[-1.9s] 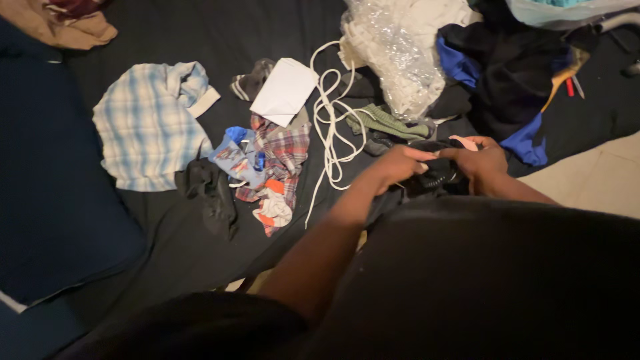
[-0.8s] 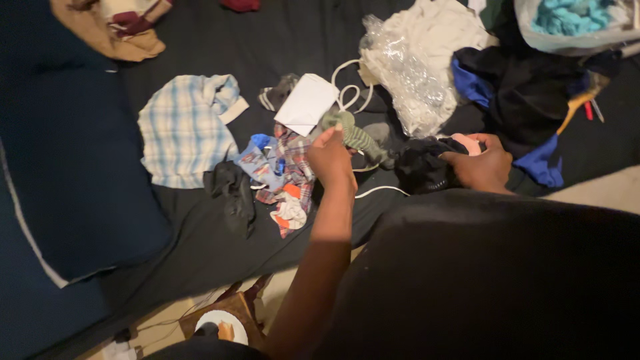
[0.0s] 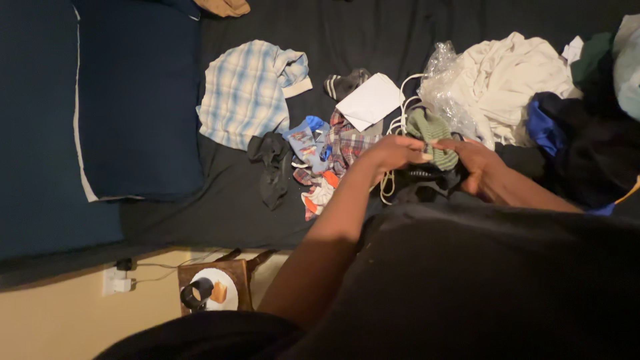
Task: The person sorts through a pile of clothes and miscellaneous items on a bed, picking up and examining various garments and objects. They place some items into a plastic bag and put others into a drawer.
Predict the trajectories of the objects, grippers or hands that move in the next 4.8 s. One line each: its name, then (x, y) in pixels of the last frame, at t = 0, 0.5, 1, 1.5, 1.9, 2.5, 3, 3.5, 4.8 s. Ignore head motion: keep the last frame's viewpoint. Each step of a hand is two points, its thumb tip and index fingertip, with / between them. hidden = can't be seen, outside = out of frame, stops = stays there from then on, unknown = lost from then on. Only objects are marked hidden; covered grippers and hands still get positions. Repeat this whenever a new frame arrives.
bundle of black socks with pink trim: (435, 183) (439, 151) (445, 122) (435, 128) (430, 160) (424, 331) outside outside outside
green striped sock: (432, 138) (425, 137) (426, 140) (416, 133) (417, 141) (398, 233) hidden hidden hidden
gray sock with white stripes: (345, 83) (345, 83) (344, 92) (307, 55) (346, 104) (356, 227) outside outside outside
left hand: (428, 158)/(426, 150) (343, 125)/(346, 111) (357, 97)/(353, 96) (293, 81)/(291, 69) (329, 105)/(322, 91) (384, 234)/(345, 218) outside outside outside
right hand: (433, 141)/(431, 143) (438, 144)/(453, 135) (435, 149)/(449, 137) (427, 142)/(442, 129) (425, 151)/(444, 136) (379, 210)/(372, 223) outside outside outside

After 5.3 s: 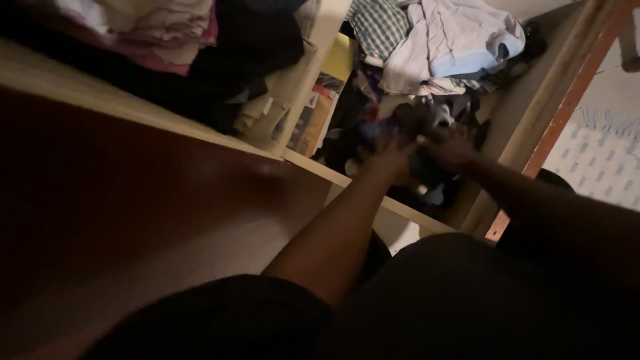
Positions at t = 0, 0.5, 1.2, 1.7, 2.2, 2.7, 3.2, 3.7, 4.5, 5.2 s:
bundle of black socks with pink trim: (420, 155) (450, 164) (433, 186) (433, 186) hidden hidden hidden hidden hidden hidden
gray sock with white stripes: (410, 125) (437, 134) (403, 151) hidden hidden hidden hidden hidden hidden hidden
left hand: (420, 193)/(423, 137) (439, 196)/(426, 132) (401, 206)/(402, 198) outside outside unknown
right hand: (422, 137)/(431, 133) (443, 134)/(454, 127) (428, 206)/(424, 195) outside outside unknown

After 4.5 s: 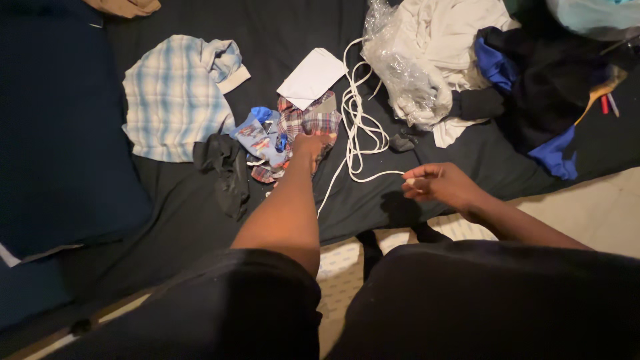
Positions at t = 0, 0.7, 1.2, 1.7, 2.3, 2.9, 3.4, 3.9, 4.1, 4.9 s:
red plaid shorts: (310, 125) (368, 132) (339, 121) (364, 167) (341, 181) (391, 140) (390, 142) (371, 170) (368, 154) (341, 280)
black and blue garment: (535, 90) (535, 90) (535, 90) (535, 90) (535, 90) (511, 100) (510, 104) (452, 122) (401, 143) (366, 346)
left hand: (333, 136)/(325, 138) (361, 164)/(369, 139) (335, 136)/(320, 110) (360, 174)/(366, 171) (354, 177)/(299, 163) (415, 125)/(401, 107) (440, 93)/(435, 106) (415, 141)/(397, 137) (395, 200)/(378, 173) outside
right hand: (414, 181)/(406, 179) (399, 145)/(391, 141) (398, 143)/(378, 135) (395, 154)/(391, 164) (498, 130)/(512, 70) (489, 124)/(519, 82) (512, 118)/(518, 89) (474, 241)/(445, 220) (513, 146)/(474, 136) (378, 319)/(381, 327)

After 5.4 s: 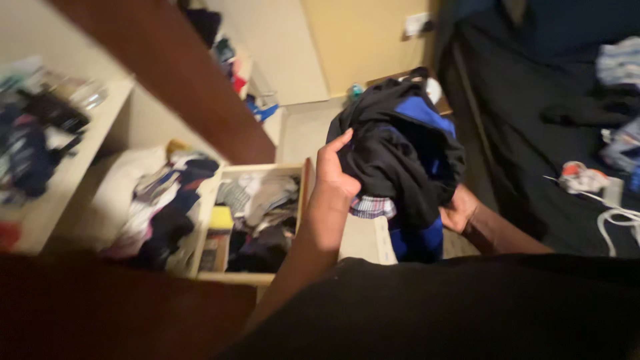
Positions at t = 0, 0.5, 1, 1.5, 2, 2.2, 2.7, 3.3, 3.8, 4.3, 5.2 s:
red plaid shorts: (372, 207) (282, 255) hidden hidden hidden hidden hidden hidden hidden hidden hidden
black and blue garment: (402, 160) (258, 215) (183, 236) (224, 211) (242, 206) (251, 211) (258, 222) (253, 213) (253, 213) (253, 213) hidden
white and orange sock: (582, 179) (582, 179) (582, 179) (582, 179) (582, 179) (582, 179) (582, 179) (582, 179) (582, 179) (582, 179) (561, 129)
left hand: (352, 131)/(365, 128) (261, 210)/(276, 208) (211, 243)/(227, 226) (253, 229)/(264, 224) (310, 234)/(285, 212) (321, 263)/(302, 222) (310, 264)/(296, 224) (310, 279)/(313, 277) (376, 196)/(375, 191) (477, 183)/(479, 179) (542, 119)/(533, 134)
right hand: (428, 171)/(408, 173) (303, 197)/(290, 203) (264, 225)/(262, 229) (303, 223)/(303, 221) (308, 235)/(299, 208) (324, 263)/(311, 230) (326, 257)/(309, 230) (348, 270)/(337, 237) (419, 196)/(424, 189) (548, 215)/(547, 210) (557, 139)/(554, 136)

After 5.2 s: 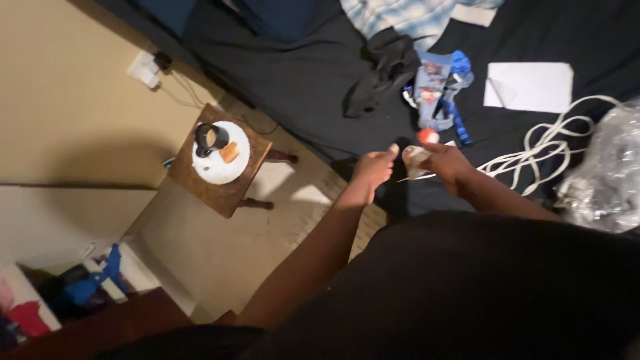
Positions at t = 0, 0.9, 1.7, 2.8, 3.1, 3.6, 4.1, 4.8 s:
white and orange sock: (420, 152) (386, 136) (368, 143) (369, 121) (443, 110) hidden hidden hidden
light blue printed sock: (434, 90) (452, 85) (380, 138) (382, 120) (444, 100) hidden hidden hidden
black bag: (382, 70) (382, 70) (382, 70) (514, 87) (522, 87) (566, 52) (571, 91) (582, 96)
left hand: (396, 148)/(394, 158) (385, 139)/(393, 134) (371, 129)/(377, 119) (378, 108)/(390, 111) (455, 80)/(458, 91) (542, 57)/(529, 54) (556, 24)/(532, 50) (574, 21)/(558, 39)
right hand: (422, 163)/(415, 152) (432, 136)/(436, 131) (418, 118)/(420, 96) (501, 96)/(485, 93) (532, 94)/(540, 87) (550, 71)/(568, 75) (604, 112)/(598, 106) outside

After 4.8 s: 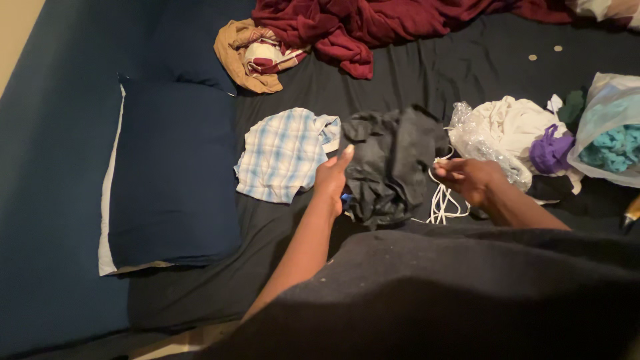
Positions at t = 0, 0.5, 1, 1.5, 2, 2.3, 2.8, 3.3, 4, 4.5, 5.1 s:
white and orange sock: hidden hidden hidden hidden (371, 252) hidden hidden hidden hidden hidden (430, 203)
light blue printed sock: hidden hidden hidden (347, 226) (350, 224) (429, 182) (476, 182) (493, 205) (454, 210) (446, 205) (450, 217)
black bag: (392, 165) (422, 146) (458, 169) (460, 175) (480, 184) (542, 198) (532, 225) (542, 238) (532, 231) (537, 235) (532, 239)
left hand: (351, 149)/(355, 154) (366, 149)/(365, 153) (357, 163)/(347, 165) (344, 197)/(348, 190) (350, 198)/(348, 203) (461, 163)/(439, 170) (502, 169)/(493, 171) (527, 196)/(514, 190) (469, 200)/(456, 190) (465, 203)/(460, 195) (467, 225)/(462, 214)
right hand: (445, 161)/(441, 162) (480, 120)/(472, 124) (563, 147)/(567, 142) (559, 130)/(560, 111) (569, 135)/(563, 131) (528, 164)/(522, 159) (522, 191)/(513, 195) (528, 180)/(522, 184) (563, 198)/(579, 209) (574, 198)/(584, 204) (553, 209)/(559, 210)

